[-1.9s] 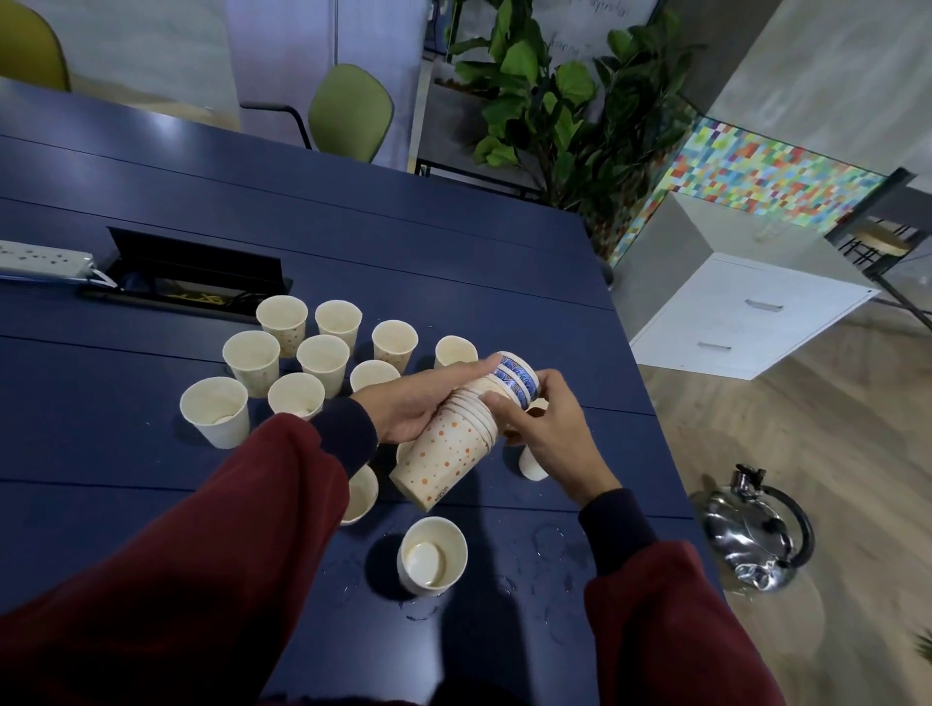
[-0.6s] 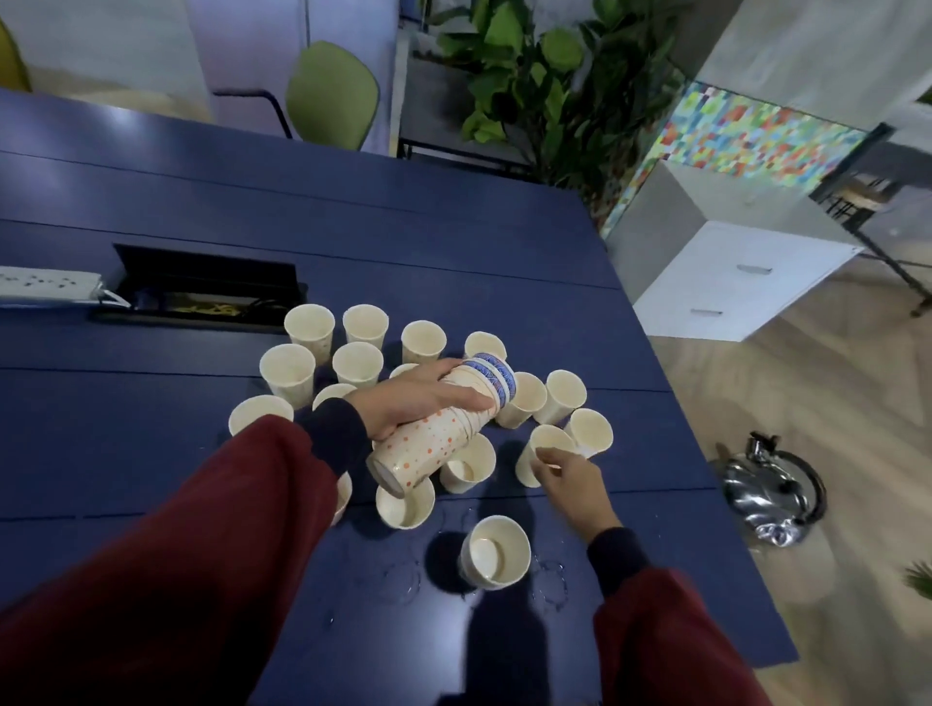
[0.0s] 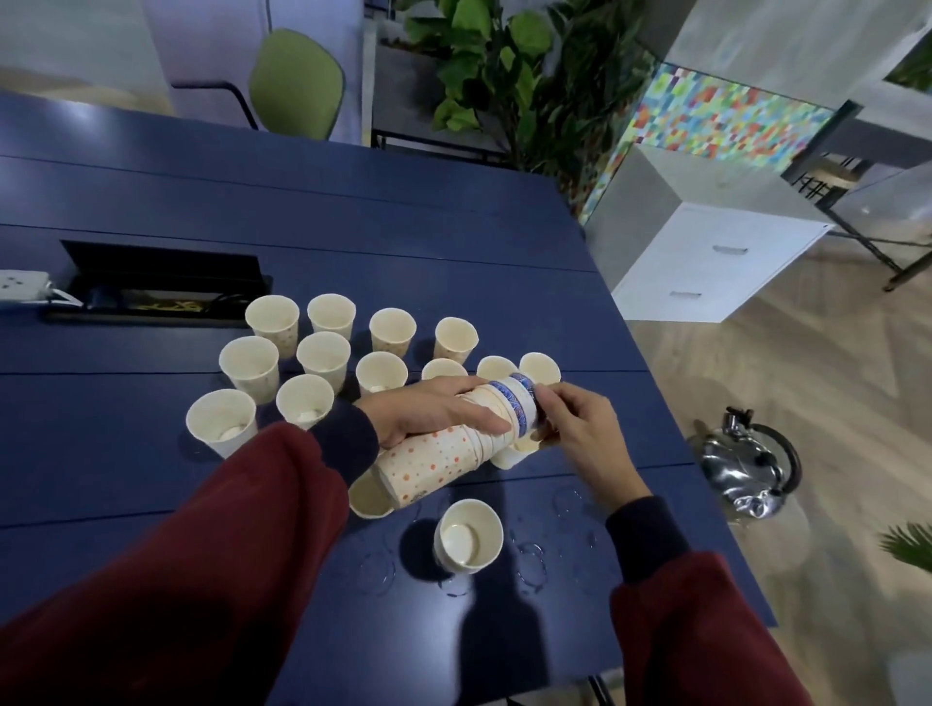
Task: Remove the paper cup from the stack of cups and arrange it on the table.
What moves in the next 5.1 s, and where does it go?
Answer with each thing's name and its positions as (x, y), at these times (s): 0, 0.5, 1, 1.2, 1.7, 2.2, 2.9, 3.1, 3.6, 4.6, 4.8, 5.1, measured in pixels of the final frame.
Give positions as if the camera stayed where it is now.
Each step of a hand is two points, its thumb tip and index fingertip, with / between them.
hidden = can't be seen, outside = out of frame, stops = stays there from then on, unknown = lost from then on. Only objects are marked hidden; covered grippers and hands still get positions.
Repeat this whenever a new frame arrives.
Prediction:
stack of dotted paper cups: (453, 443) (478, 445) (511, 451) (545, 486) (577, 551) (558, 566) (509, 535) (506, 534) (467, 528) (461, 523) (486, 525) (530, 536)
blue and orange paper cup: hidden hidden (621, 423) (608, 448) stops
white paper cup: hidden hidden hidden hidden hidden (596, 457) (560, 498) stops
blue and orange paper cup: hidden hidden hidden hidden hidden hidden hidden hidden (567, 441) (525, 488) stops
left hand: (505, 425)/(508, 400) (531, 427)/(532, 387) (570, 426)/(550, 391) (602, 453)/(569, 415) (629, 517)/(596, 479) (614, 531)/(591, 507) (557, 490)/(549, 482) (564, 495)/(557, 475) (523, 483)/(520, 470) (520, 478)/(515, 473) (555, 489)/(545, 487) (605, 502)/(589, 507)
right hand: (539, 386)/(526, 407) (565, 384)/(558, 408) (650, 411)/(646, 429) (620, 459)/(616, 465) (632, 460)/(636, 494) (654, 456)/(650, 474) (594, 493)/(584, 482) (575, 466)/(560, 475) (618, 440)/(600, 456) (557, 466)/(544, 460) (567, 465)/(557, 496) (615, 476)/(610, 509)

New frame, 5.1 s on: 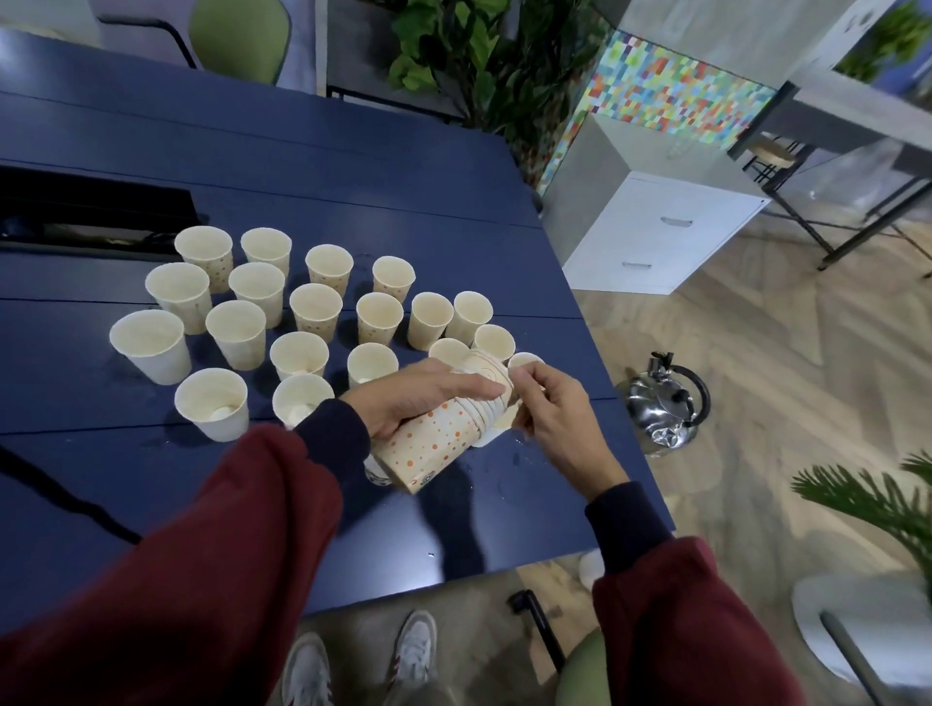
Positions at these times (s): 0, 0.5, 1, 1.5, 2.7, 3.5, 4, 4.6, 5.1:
stack of dotted paper cups: (440, 425) (509, 440) (520, 447) (519, 470) (522, 492) (462, 375) (407, 276) (402, 248) (413, 282)
white paper cup: hidden (598, 402) (569, 413) stops
white paper cup: hidden hidden hidden hidden hidden (515, 308) (485, 246) (445, 279) (445, 272)
left hand: (504, 390)/(495, 402) (560, 414)/(555, 408) (576, 420)/(565, 412) (578, 449)/(567, 435) (570, 468)/(555, 455) (517, 355)/(503, 342) (450, 251)/(433, 250) (441, 221)/(419, 231) (460, 261)/(444, 261)
right hand: (516, 371)/(511, 401) (623, 410)/(612, 429) (579, 420)/(577, 402) (570, 418)/(571, 441) (563, 437)/(579, 470) (568, 288)/(556, 312) (494, 229)/(493, 259) (447, 267)/(449, 272) (456, 242)/(452, 257)

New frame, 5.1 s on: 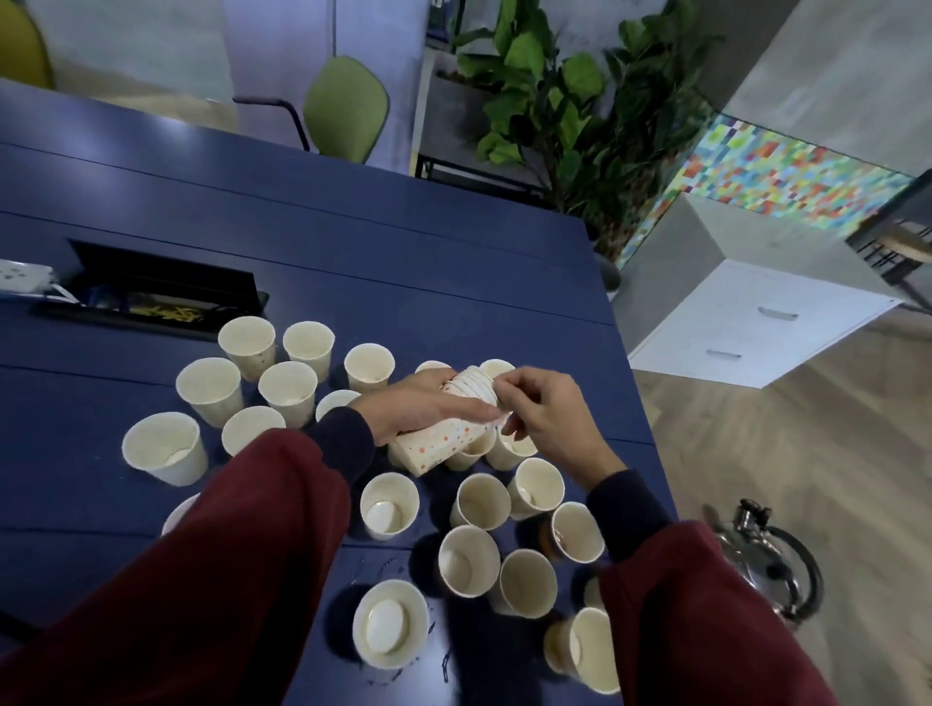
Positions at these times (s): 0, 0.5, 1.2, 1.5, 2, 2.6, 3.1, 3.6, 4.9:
stack of dotted paper cups: (444, 426) (473, 472) (483, 471) (503, 478) (501, 451) (487, 420) (493, 424) (500, 424) (479, 392)
white paper cup: hidden (552, 419) (570, 461) (564, 469) (554, 482) stops
white paper cup: hidden hidden hidden hidden hidden (584, 398) hidden hidden (571, 411)
left hand: (502, 413)/(486, 400) (528, 454)/(520, 451) (537, 445)/(523, 444) (551, 466)/(546, 458) (554, 440)/(541, 432) (535, 404)/(518, 403) (540, 406)/(523, 400) (551, 406)/(535, 408) (526, 379)/(504, 371)
right hand: (501, 385)/(495, 400) (609, 419)/(598, 432) (587, 477)/(583, 474) (552, 431)/(553, 462) (553, 406)/(552, 430) (593, 403)/(584, 411) (548, 388)/(541, 395) (541, 379)/(541, 408) (511, 356)/(511, 381)

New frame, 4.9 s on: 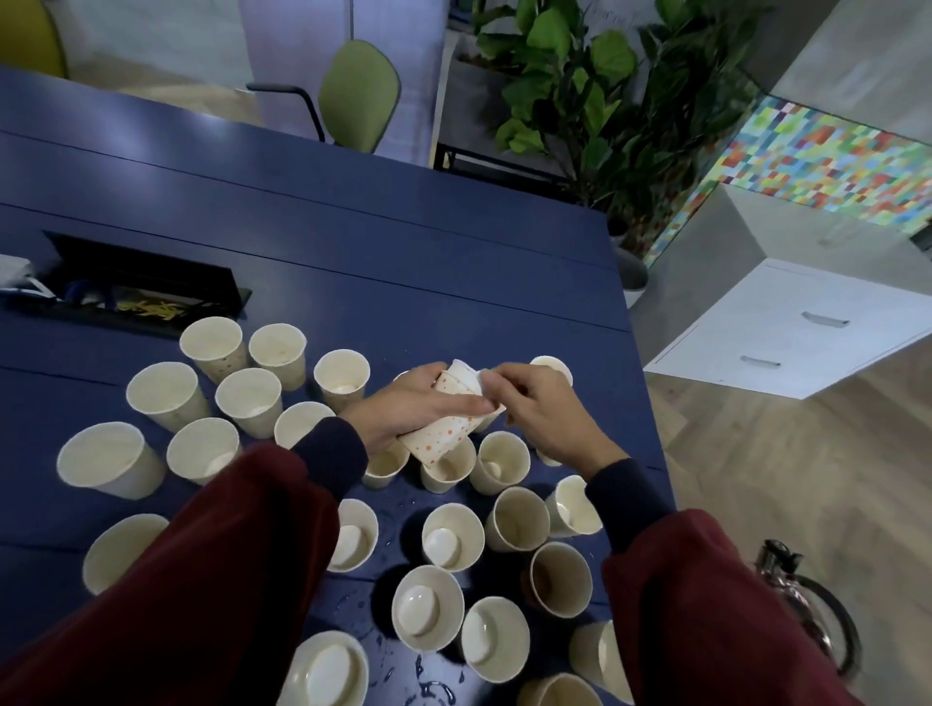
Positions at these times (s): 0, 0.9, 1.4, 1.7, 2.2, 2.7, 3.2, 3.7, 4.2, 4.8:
stack of dotted paper cups: (447, 415) (344, 365) (349, 358) (372, 367) (446, 458) (452, 570) (435, 705) (439, 705) outside outside
stack of green patterned paper cups: (326, 673) (326, 673) (326, 673) (326, 673) (326, 673) (326, 673) (337, 659) (325, 689) outside outside
white paper cup: hidden (438, 328) (425, 343) stops
left hand: (499, 404)/(481, 390) (370, 334)/(351, 334) (366, 319)/(361, 331) (398, 349)/(394, 351) (422, 498)/(411, 453) (363, 657)/(362, 581) outside/(323, 650) outside/(317, 678) outside/(224, 699) outside/(177, 704)
right hand: (486, 375)/(485, 403) (429, 337)/(432, 334) (408, 333)/(412, 334) (380, 323)/(380, 348) (460, 456)/(463, 476) (477, 620)/(472, 648) outside outside outside outside/(300, 693)

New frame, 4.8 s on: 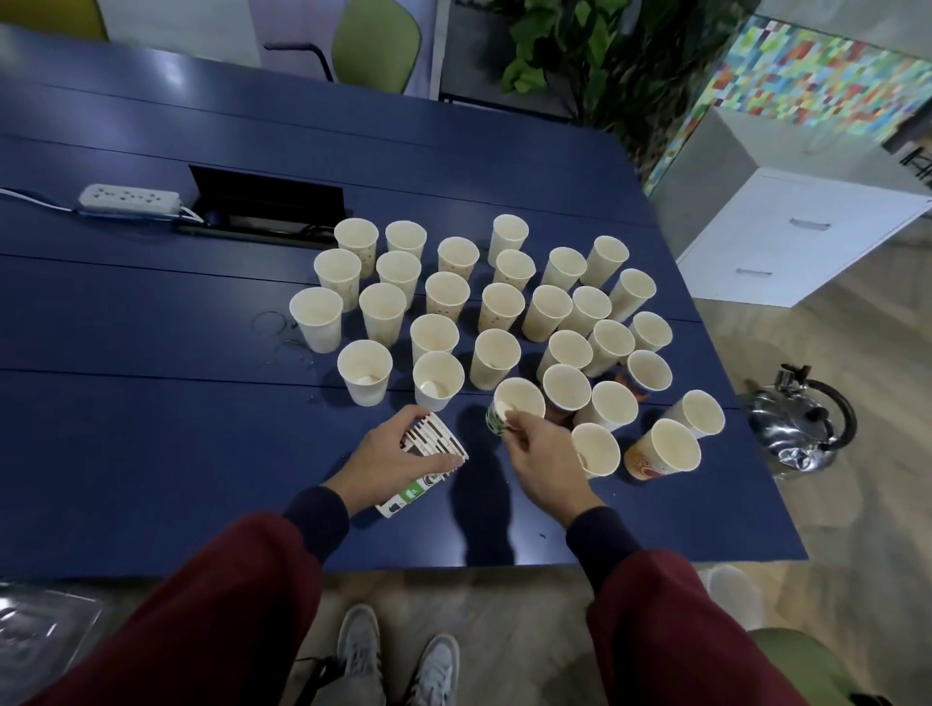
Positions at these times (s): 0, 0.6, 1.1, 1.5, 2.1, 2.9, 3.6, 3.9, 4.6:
stack of green patterned paper cups: (421, 463) (424, 459) (411, 463) (379, 462) (359, 437) (263, 453) (277, 462) (300, 462) (289, 506)
green patterned paper cup: hidden hidden (453, 422) (455, 448) (443, 445) stops
left hand: (460, 460)/(440, 424) (460, 455)/(454, 423) (447, 456)/(436, 438) (413, 448)/(382, 435) (392, 438)/(374, 400) (291, 419)/(251, 409) (292, 439)/(290, 427) (318, 440)/(315, 442) (318, 470)/(294, 486)
right hand: (509, 430)/(506, 424) (467, 427)/(465, 454) (481, 411)/(485, 442) (456, 470)/(465, 468) (381, 399)/(389, 420) (271, 364)/(270, 366) (280, 408)/(284, 433) (309, 408)/(315, 434) (382, 449)/(376, 445)

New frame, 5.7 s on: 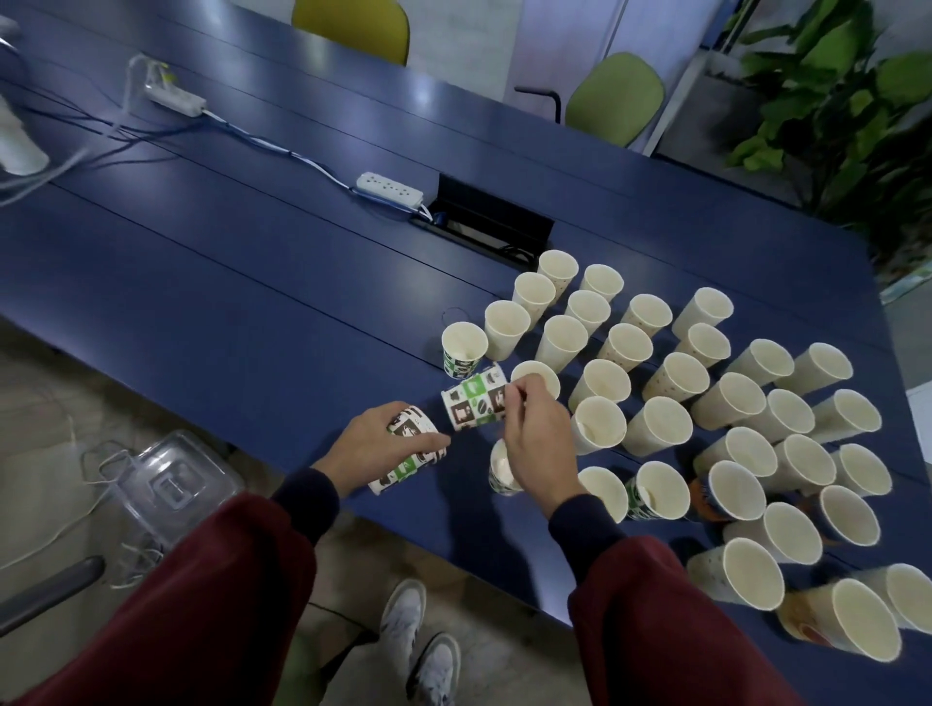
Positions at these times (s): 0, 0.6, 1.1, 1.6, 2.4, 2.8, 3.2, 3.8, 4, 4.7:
stack of green patterned paper cups: (403, 448) (417, 358) (481, 321) (442, 284) (441, 264) (462, 243) (447, 263) (427, 267) stops
green patterned paper cup: hidden hidden hidden (494, 281) (495, 256) stops
green patterned paper cup: hidden hidden hidden hidden hidden hidden (470, 231) (474, 245) (464, 268) (463, 266)
left hand: (450, 437)/(426, 433) (459, 360)/(431, 355) (500, 354)/(494, 328) (478, 275)/(461, 286) (468, 276)/(450, 274) (490, 255)/(472, 263) (485, 276)/(465, 274) (442, 285)/(419, 254) (443, 294)/(417, 256) (530, 282)/(536, 274)
right hand: (510, 387)/(509, 403) (493, 403)/(481, 380) (501, 323)/(503, 339) (517, 240)/(523, 265) (487, 256)/(498, 265) (487, 221)/(493, 244) (488, 221)/(493, 242) (474, 259)/(481, 276) (476, 279)/(469, 282) (574, 296)/(572, 306)

